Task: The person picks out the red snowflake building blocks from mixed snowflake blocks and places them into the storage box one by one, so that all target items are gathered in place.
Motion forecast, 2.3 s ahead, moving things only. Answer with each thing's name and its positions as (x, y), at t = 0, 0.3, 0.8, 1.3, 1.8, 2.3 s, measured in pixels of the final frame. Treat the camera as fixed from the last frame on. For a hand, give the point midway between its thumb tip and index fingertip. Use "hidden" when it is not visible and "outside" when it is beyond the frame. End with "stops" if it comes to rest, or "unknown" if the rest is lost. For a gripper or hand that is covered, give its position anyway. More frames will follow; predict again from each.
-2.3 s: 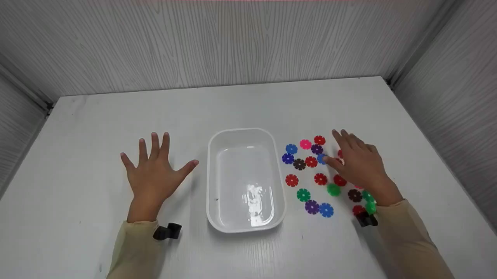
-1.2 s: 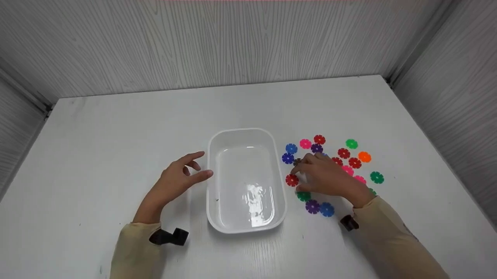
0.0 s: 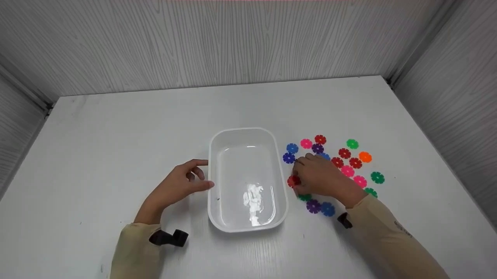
red snowflake block: (294, 181) (294, 177) (291, 167) (274, 177) (263, 189) (263, 189)
right hand: (291, 180) (291, 175) (292, 169) (272, 176) (279, 172) (308, 173)

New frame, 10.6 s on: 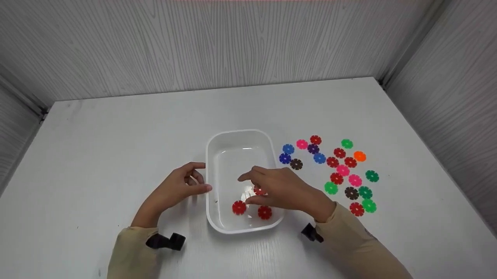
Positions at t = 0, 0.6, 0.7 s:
right hand: (240, 189) (266, 175) (276, 172)

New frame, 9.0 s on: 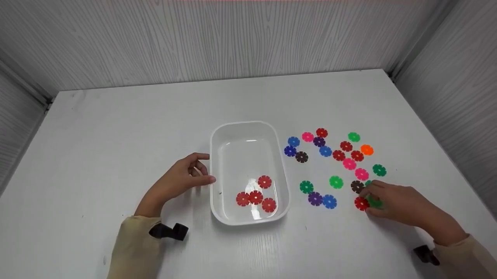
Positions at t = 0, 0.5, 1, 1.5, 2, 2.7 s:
red snowflake block: (362, 203) (360, 204) (357, 203) (356, 204) (346, 188) (301, 169)
right hand: (361, 203) (358, 206) (355, 203) (355, 203) (345, 189) (299, 170)

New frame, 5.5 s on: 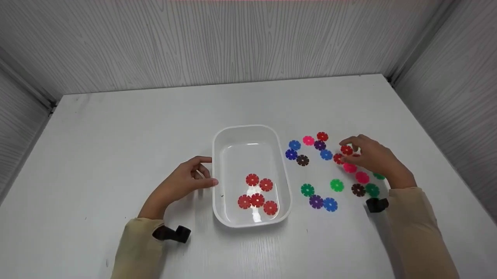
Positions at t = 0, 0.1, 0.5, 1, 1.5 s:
right hand: (337, 150) (336, 151) (336, 156) (337, 160) (334, 152)

